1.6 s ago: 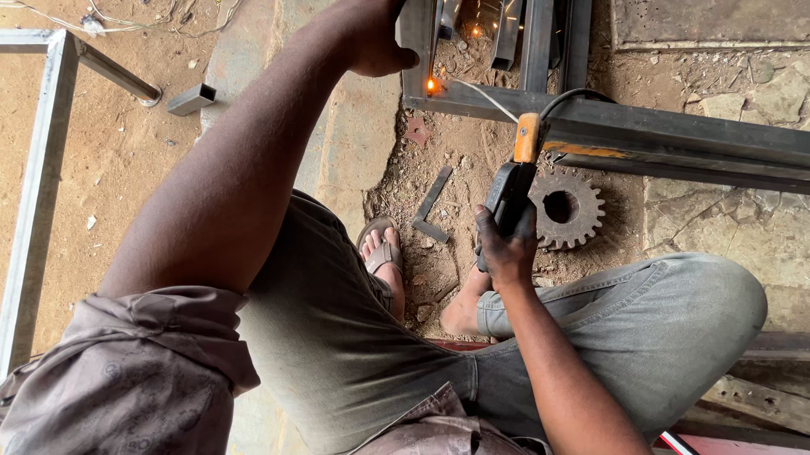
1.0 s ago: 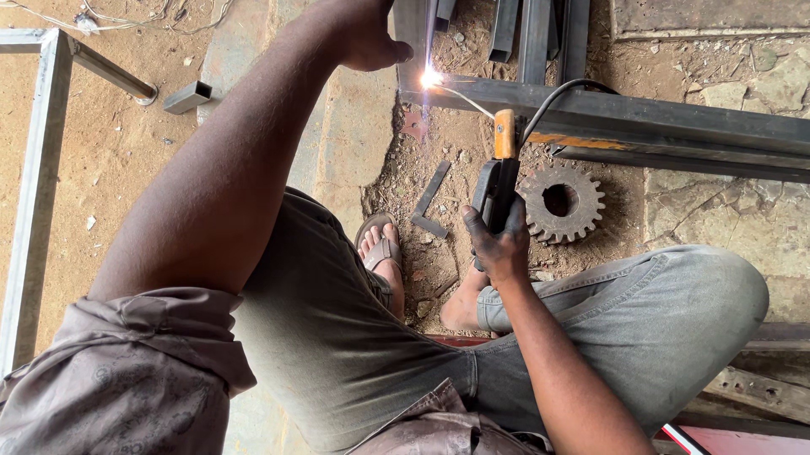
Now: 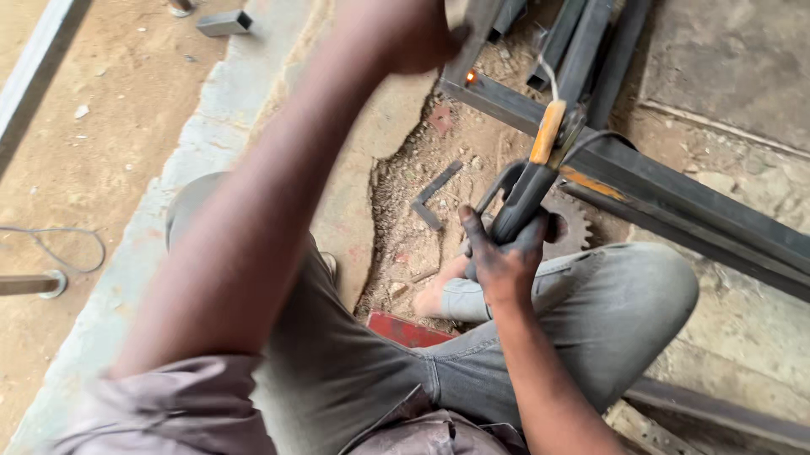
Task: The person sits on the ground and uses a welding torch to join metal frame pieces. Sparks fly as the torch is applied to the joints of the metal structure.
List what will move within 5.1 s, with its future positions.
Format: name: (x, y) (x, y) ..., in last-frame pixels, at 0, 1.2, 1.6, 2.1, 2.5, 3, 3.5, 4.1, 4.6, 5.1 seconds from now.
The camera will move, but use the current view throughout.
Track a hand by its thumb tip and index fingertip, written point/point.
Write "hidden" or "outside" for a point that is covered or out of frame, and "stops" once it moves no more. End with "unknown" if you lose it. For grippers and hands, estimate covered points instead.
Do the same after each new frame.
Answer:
black and orange welding electrode holder with rod and cable: (532, 187) (447, 189) (455, 190) (456, 193) (456, 193) (450, 195) (456, 197) stops
left hand: (460, 33)/(449, 7) (559, 211)/(560, 202) (556, 218)/(561, 212) (564, 217)/(569, 211) (564, 218)/(571, 213) (385, 10)/(395, 40) (362, 11)/(361, 29) (359, 11)/(363, 34) (363, 15)/(371, 44) (365, 16)/(371, 40)
right hand: (461, 207)/(513, 193) (436, 238)/(459, 217) (446, 231)/(464, 212) (448, 232)/(470, 212) (448, 231)/(467, 215) (446, 237)/(470, 211) (454, 240)/(474, 216) (455, 242)/(478, 205) (453, 234)/(477, 212) (454, 233)/(476, 213)

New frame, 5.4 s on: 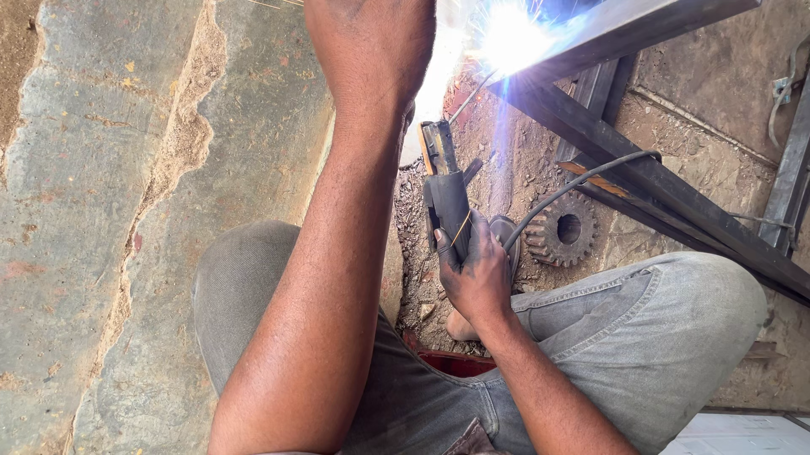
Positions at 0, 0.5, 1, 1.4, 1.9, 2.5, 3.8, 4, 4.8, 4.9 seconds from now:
left hand: outside outside outside/(408, 2) outside/(410, 7) outside/(411, 7) outside/(413, 9) outside/(413, 1) outside/(415, 5) outside/(409, 16) outside/(411, 19)
right hand: (441, 238)/(471, 208) (444, 239)/(471, 213) (448, 236)/(474, 207) (447, 250)/(474, 218) (446, 243)/(473, 211) (451, 242)/(473, 211) (451, 252)/(476, 219) (453, 250)/(472, 225) (453, 248)/(476, 219) (453, 252)/(474, 217)

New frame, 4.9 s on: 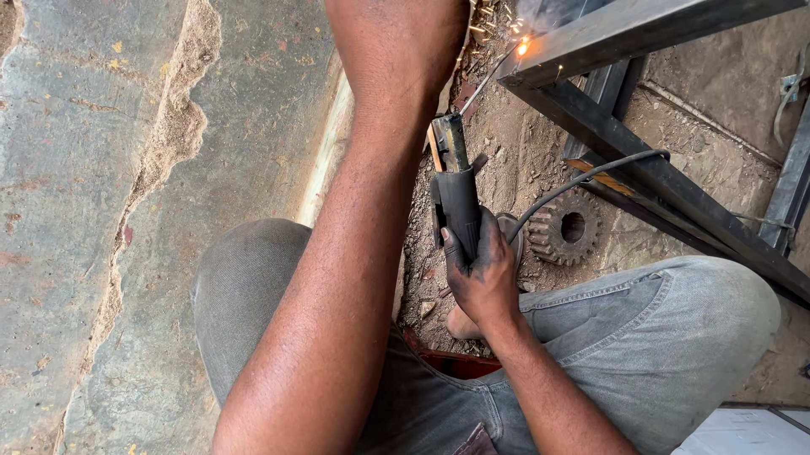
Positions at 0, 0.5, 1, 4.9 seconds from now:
right hand: (452, 242)/(476, 208) (451, 246)/(472, 219) (450, 247)/(473, 216) (453, 252)/(477, 227)

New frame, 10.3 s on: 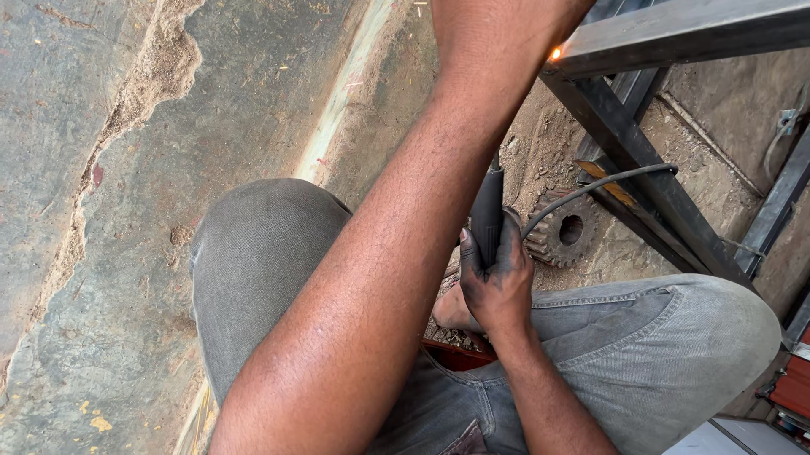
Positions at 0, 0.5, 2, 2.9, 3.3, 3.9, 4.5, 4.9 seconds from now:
black and orange welding electrode holder with rod and cable: (489, 193) (491, 191) (525, 211) (608, 132) (591, 127) (590, 122) stops
left hand: outside outside outside (649, 178)/(548, 182) (632, 140)/(558, 155) (634, 135)/(565, 148) stops
right hand: (465, 237)/(493, 210) (466, 235)/(498, 208) (534, 255)/(553, 215) (603, 174)/(651, 119) (610, 186)/(641, 123) (607, 177)/(635, 116) (624, 171)/(634, 114) (609, 165)/(637, 111)

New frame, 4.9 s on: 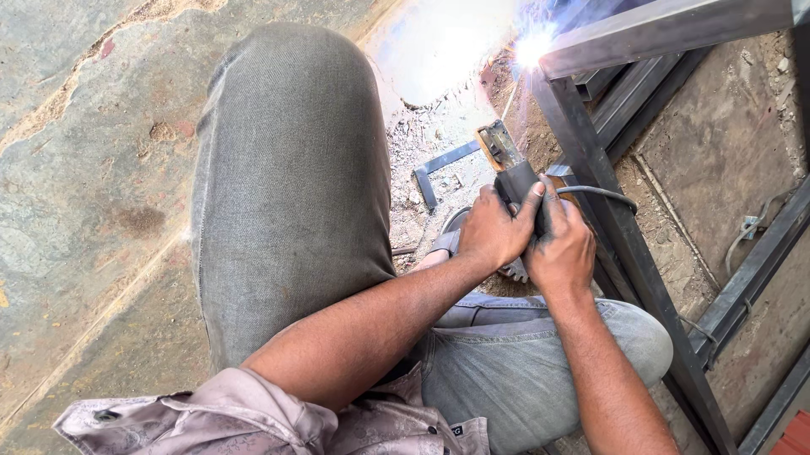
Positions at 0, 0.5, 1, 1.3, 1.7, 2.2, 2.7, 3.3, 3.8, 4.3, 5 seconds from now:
right hand: (524, 216)/(549, 176) (539, 219)/(545, 176) (525, 214)/(545, 171) (532, 208)/(542, 170) (538, 217)/(546, 170) (541, 213)/(546, 171) (540, 213)/(546, 169) (540, 213)/(544, 169) (539, 212)/(545, 168) (541, 214)/(545, 171) (539, 208)/(547, 172)

